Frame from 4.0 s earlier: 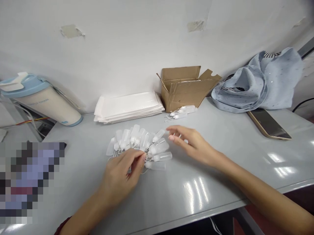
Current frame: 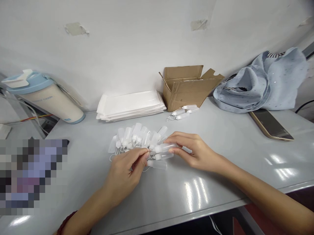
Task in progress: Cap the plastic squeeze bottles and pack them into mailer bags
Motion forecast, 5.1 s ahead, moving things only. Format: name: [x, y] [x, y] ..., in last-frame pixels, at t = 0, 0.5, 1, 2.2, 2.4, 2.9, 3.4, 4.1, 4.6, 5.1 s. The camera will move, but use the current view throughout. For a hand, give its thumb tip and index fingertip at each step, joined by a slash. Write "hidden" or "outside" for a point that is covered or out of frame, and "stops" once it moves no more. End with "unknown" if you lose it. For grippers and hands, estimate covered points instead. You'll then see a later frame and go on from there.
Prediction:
small translucent squeeze bottle: [165, 148] [164, 150] [166, 148] [165, 147] [165, 147] [164, 150] [167, 144] [162, 145] [156, 142] [156, 142]
left hand: [146, 154]/[150, 159] [147, 157]/[151, 164] [147, 156]/[149, 160] [148, 154]/[150, 153] [147, 153]/[149, 155] [149, 155]/[149, 162] [149, 155]/[150, 152] [146, 153]/[146, 156] [147, 153]/[141, 162] [146, 153]/[139, 166]
right hand: [171, 149]/[163, 145] [171, 152]/[163, 147] [172, 149]/[164, 145] [171, 149]/[164, 144] [170, 149]/[163, 145] [170, 151]/[163, 148] [170, 147]/[165, 142] [168, 147]/[162, 141] [187, 123]/[179, 117] [189, 120]/[182, 120]

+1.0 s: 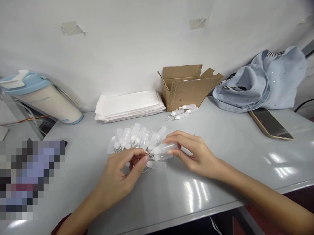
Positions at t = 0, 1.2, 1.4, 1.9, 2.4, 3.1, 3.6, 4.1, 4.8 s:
small translucent squeeze bottle: [164, 149] [164, 147] [163, 148] [163, 151] [166, 145] [161, 146] [154, 142] [154, 142] hidden
small translucent squeeze bottle: [182, 116] [182, 116] [182, 116] [182, 116] [182, 116] [182, 116] [183, 116] [185, 119] [166, 142]
left hand: [146, 157]/[148, 161] [147, 155]/[148, 153] [146, 154]/[147, 156] [147, 156]/[148, 163] [147, 156]/[149, 153] [144, 154]/[145, 157] [146, 153]/[140, 163] [145, 154]/[137, 167] [148, 158]/[149, 154]
right hand: [171, 150]/[163, 145] [169, 149]/[163, 145] [169, 149]/[162, 145] [168, 151]/[162, 149] [169, 147]/[163, 142] [167, 147]/[161, 141] [186, 122]/[178, 117] [189, 120]/[182, 120] [173, 144]/[164, 143]

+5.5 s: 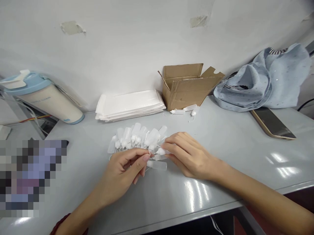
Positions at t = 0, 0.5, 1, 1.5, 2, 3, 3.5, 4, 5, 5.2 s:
small translucent squeeze bottle: [164, 151] [163, 153] [161, 154] [165, 150] [163, 153] [163, 152] [163, 151] [162, 151] [162, 153] [159, 142]
left hand: [147, 156]/[153, 162] [148, 155]/[153, 162] [149, 156]/[153, 163] [145, 154]/[148, 163] [146, 154]/[147, 166] [145, 151]/[146, 168] [146, 152]/[147, 160] [144, 153]/[147, 160] [149, 159]/[148, 167] [142, 153]/[142, 161]
right hand: [169, 154]/[162, 151] [167, 156]/[161, 153] [170, 158]/[161, 155] [165, 157]/[163, 146] [166, 158]/[160, 151] [165, 158]/[160, 149] [164, 158]/[161, 149] [165, 157]/[160, 149] [165, 157]/[158, 150] [168, 145]/[163, 132]

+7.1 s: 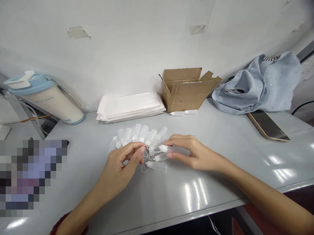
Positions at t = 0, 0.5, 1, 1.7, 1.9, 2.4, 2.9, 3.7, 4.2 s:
small translucent squeeze bottle: [172, 149] [167, 155] [167, 156] [168, 157] [167, 158] [166, 159] [166, 157] [166, 155] [165, 159]
left hand: [143, 148]/[147, 151] [148, 153]/[152, 160] [150, 155]/[153, 162] [151, 156]/[153, 164] [151, 158]/[153, 167] [152, 160]/[152, 170] [152, 158]/[154, 162] [152, 159]/[154, 160] [151, 162]/[155, 166]
right hand: [168, 155]/[161, 151] [166, 161]/[158, 157] [166, 162]/[156, 157] [167, 162]/[156, 159] [166, 162]/[156, 159] [165, 164]/[158, 162] [165, 162]/[158, 159] [166, 160]/[159, 157] [167, 161]/[161, 161]

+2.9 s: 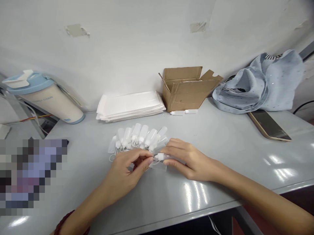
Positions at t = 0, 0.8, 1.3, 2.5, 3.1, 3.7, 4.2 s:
small translucent squeeze bottle: [191, 111] [191, 111] [191, 111] [191, 111] [190, 112] [194, 112] [172, 145]
left hand: [151, 158]/[154, 161] [151, 159]/[154, 160] [150, 162]/[154, 166] [150, 161]/[153, 165] [137, 143]/[134, 150] [132, 144]/[132, 153] [147, 153]/[149, 151]
right hand: [165, 162]/[158, 158] [166, 160]/[159, 157] [166, 161]/[160, 161] [164, 162]/[156, 159] [191, 117]/[187, 110] [193, 114]/[191, 113] [170, 148]/[166, 142]

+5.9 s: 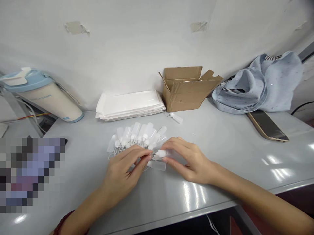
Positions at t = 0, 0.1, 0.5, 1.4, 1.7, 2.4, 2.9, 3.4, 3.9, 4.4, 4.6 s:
left hand: [147, 156]/[154, 157] [148, 156]/[153, 156] [148, 156]/[154, 158] [150, 158]/[153, 157] [150, 159]/[154, 163] [150, 161]/[157, 163] [150, 159]/[155, 159] [151, 161]/[156, 164] [144, 153]/[145, 157] [141, 149]/[141, 156] [140, 147]/[141, 148]
right hand: [166, 159]/[160, 153] [167, 159]/[160, 153] [168, 160]/[160, 154] [167, 161]/[160, 155] [166, 162]/[159, 158] [165, 163]/[158, 160] [166, 161]/[159, 155] [165, 162]/[159, 157] [176, 126]/[171, 120] [180, 123]/[175, 124] [180, 126]/[178, 125]

